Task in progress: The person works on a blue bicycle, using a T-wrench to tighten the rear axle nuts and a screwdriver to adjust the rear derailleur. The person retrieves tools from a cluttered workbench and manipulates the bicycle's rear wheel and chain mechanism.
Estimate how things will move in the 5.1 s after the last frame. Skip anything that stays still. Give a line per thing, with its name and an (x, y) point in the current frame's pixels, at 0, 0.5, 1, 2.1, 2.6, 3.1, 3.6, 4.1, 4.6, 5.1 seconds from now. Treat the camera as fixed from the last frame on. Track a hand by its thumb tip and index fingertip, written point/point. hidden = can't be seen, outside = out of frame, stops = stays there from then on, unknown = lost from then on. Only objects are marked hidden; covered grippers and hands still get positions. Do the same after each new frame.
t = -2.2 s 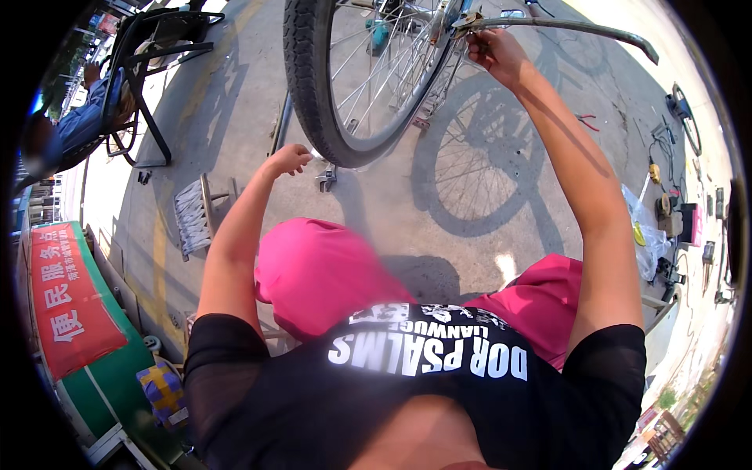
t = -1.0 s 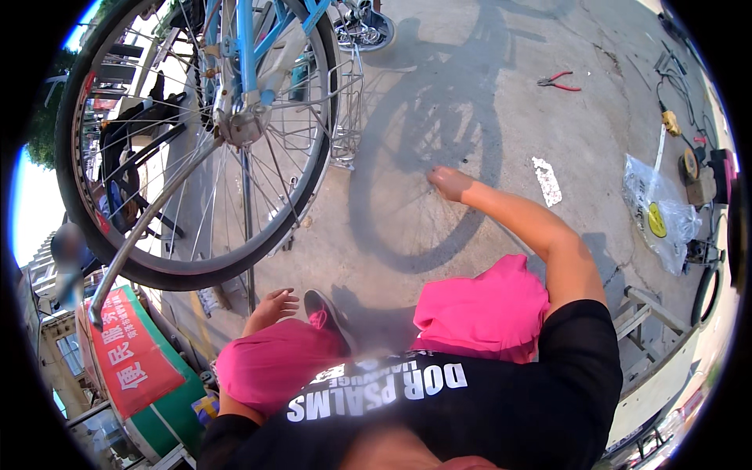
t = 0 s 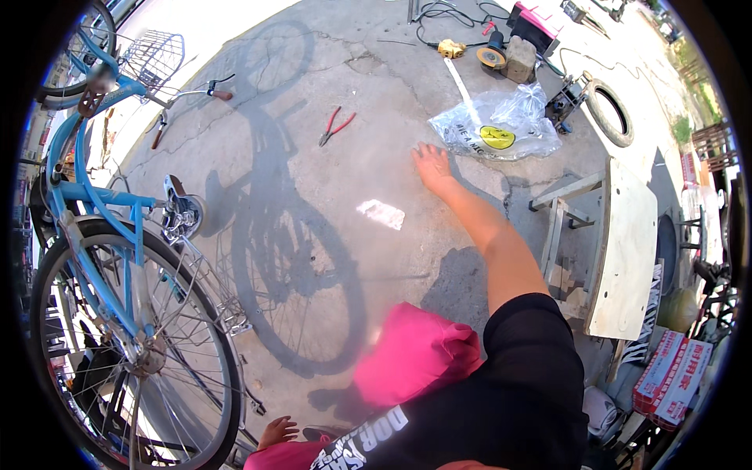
clear plastic bag with yellow logo: (496, 125) (508, 166) (504, 170) (523, 166) (518, 183) stops
left hand: (285, 420)/(289, 418) (262, 437)/(268, 435) (219, 467)/(215, 463) (111, 443)/(114, 444) outside (283, 316)/(281, 294) (294, 350)/(289, 330) (386, 421)/(378, 404) outside outside
right hand: (423, 168)/(414, 152) (479, 200)/(480, 197) (475, 208)/(473, 200) (510, 206)/(510, 205) (451, 273)/(466, 261) (463, 268)/(473, 265) (459, 281)/(479, 265) (359, 287)/(348, 273) (521, 290)/(512, 282) (528, 178)/(542, 165)

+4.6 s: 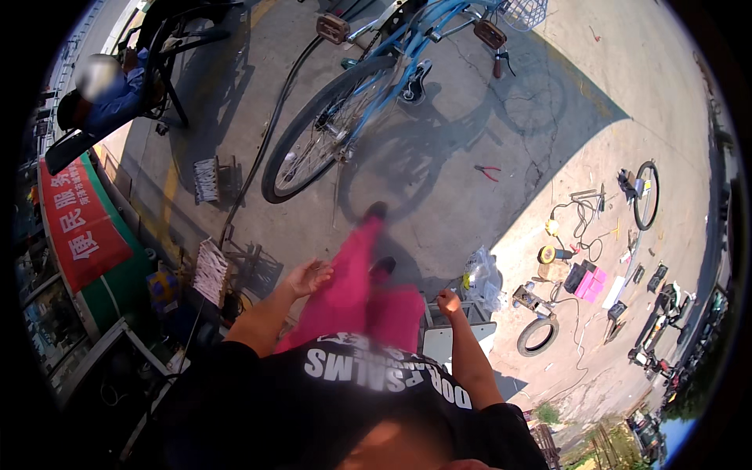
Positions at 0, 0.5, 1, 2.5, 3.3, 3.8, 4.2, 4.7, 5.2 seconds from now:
left hand: (313, 257)/(327, 264) (311, 343)/(310, 340) (337, 366)/(341, 361) (279, 422)/(280, 417) (273, 441)/(272, 436) (268, 439)/(267, 434) (275, 437)/(270, 431) (266, 443)/(265, 438) (283, 447)/(283, 442)
right hand: (437, 297)/(438, 293) (476, 289)/(482, 293) (464, 234)/(463, 232) (248, 427)/(250, 427) (215, 410)/(215, 410) (226, 420)/(225, 422) (245, 423)/(241, 424) (244, 425)/(241, 426) (218, 434)/(219, 436)

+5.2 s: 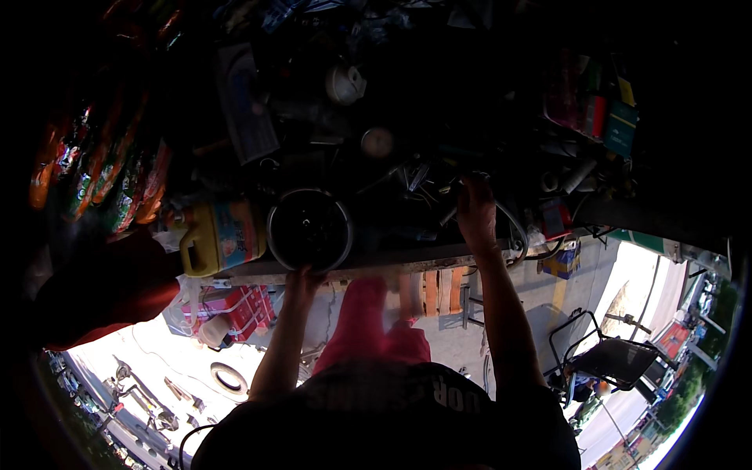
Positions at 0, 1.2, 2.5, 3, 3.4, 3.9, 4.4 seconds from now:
round metal parts bowl: (309, 230) (305, 230) (304, 219) (300, 187) stops
air hose with metal nozzle: (511, 220) (634, 195) (573, 225) stops
left hand: (309, 261)/(314, 255) (296, 258)/(303, 253) (298, 244)/(302, 239) (292, 212)/(297, 208) (336, 237)/(334, 228) (353, 203)/(361, 203) (329, 273)/(334, 261)
right hand: (464, 189)/(460, 174) (664, 131)/(662, 131) (417, 282)/(412, 276) (403, 235)/(408, 216) (400, 227)/(405, 216) (399, 230)/(403, 220) (502, 205)/(501, 202)

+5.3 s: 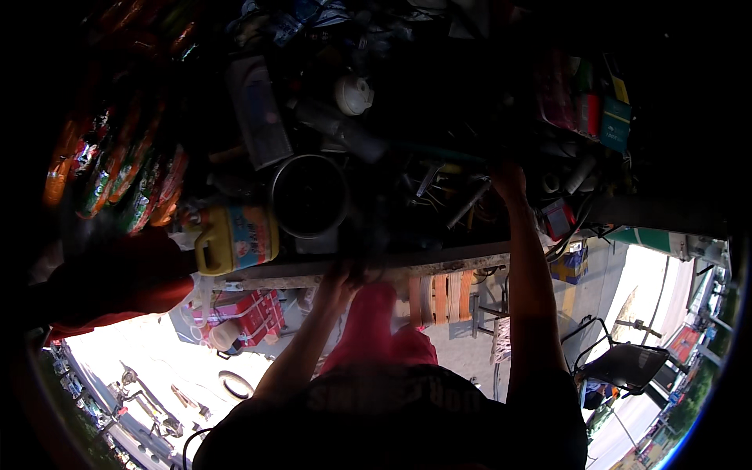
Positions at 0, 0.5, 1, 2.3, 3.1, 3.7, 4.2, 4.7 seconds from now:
black-handled screwdriver: hidden hidden hidden (264, 374) (275, 332) (261, 385) outside outside
left hand: (346, 267)/(354, 260) (377, 245)/(382, 241) (358, 354)/(359, 348) (329, 431)/(330, 427) (309, 408)/(305, 410) (303, 406)/(301, 404) (314, 457)/(311, 451) outside
right hand: (483, 162)/(493, 151) (492, 193)/(503, 173) (456, 305)/(454, 290) (313, 378)/(313, 374) (292, 315)/(285, 310) (271, 364)/(268, 357) (315, 453)/(313, 451) (331, 433)/(327, 429)

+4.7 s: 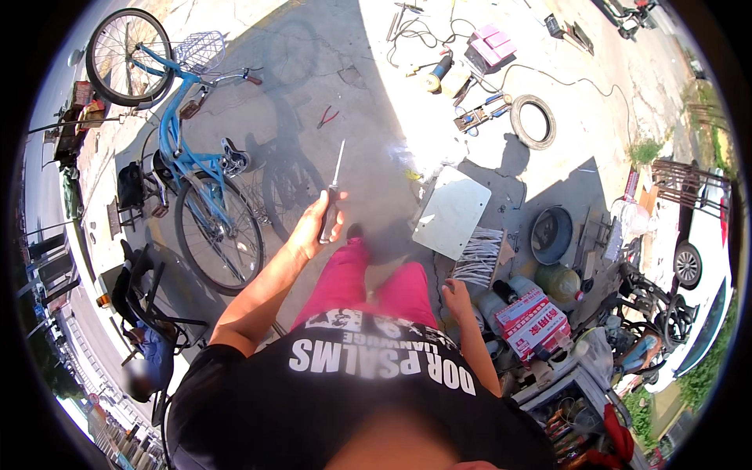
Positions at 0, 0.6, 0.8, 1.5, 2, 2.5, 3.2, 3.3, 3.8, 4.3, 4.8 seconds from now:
black-handled screwdriver: (334, 193) (309, 61) (295, 4) outside outside outside outside outside outside outside outside
steel T-handle socket wrench: hidden hidden hidden (414, 4) (414, 4) (414, 4) (415, 3) outside (413, 7) (339, 19) outside
left hand: (326, 193)/(347, 198) (304, 83)/(319, 83) (290, 32)/(302, 33) outside outside outside outside outside outside outside outside
right hand: (446, 286)/(450, 278) (433, 161)/(436, 157) (430, 121)/(430, 123) (408, 48)/(409, 54) (402, 3)/(403, 7) (411, 4)/(411, 6) (414, 9)/(416, 10) (417, 7)/(419, 7) (396, 10)/(398, 12) (322, 19)/(321, 21) (271, 2)/outside

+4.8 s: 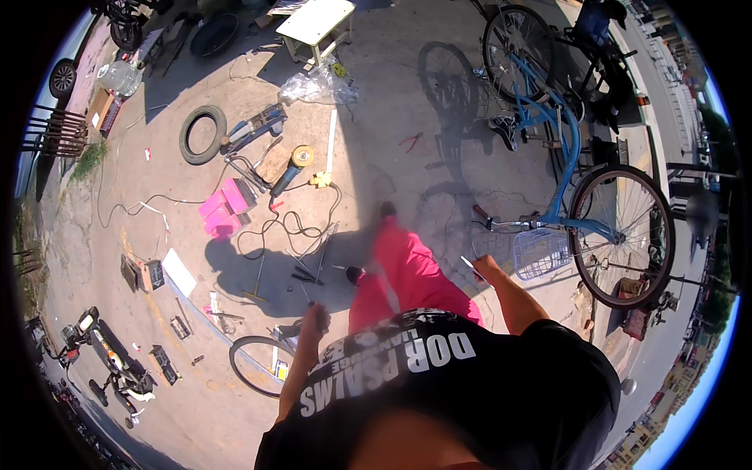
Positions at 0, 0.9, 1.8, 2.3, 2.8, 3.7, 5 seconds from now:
black-handled screwdriver: (310, 304) hidden (404, 21) outside (444, 26) (443, 70) (468, 36)
steel T-handle socket wrench: (472, 267) (523, 136) (431, 63) (431, 50) (449, 95) (484, 82) (495, 61)
left hand: (319, 303)/(322, 309) (458, 96)/(459, 101) (411, 21)/(407, 21) outside (446, 30)/(440, 33) (438, 75)/(439, 76) (506, 31)/(503, 34)
right hand: (470, 264)/(472, 271) (530, 144)/(516, 145) (411, 49)/(406, 47) (419, 41)/(418, 40) (445, 95)/(440, 97) (470, 82)/(469, 83) (479, 63)/(480, 59)

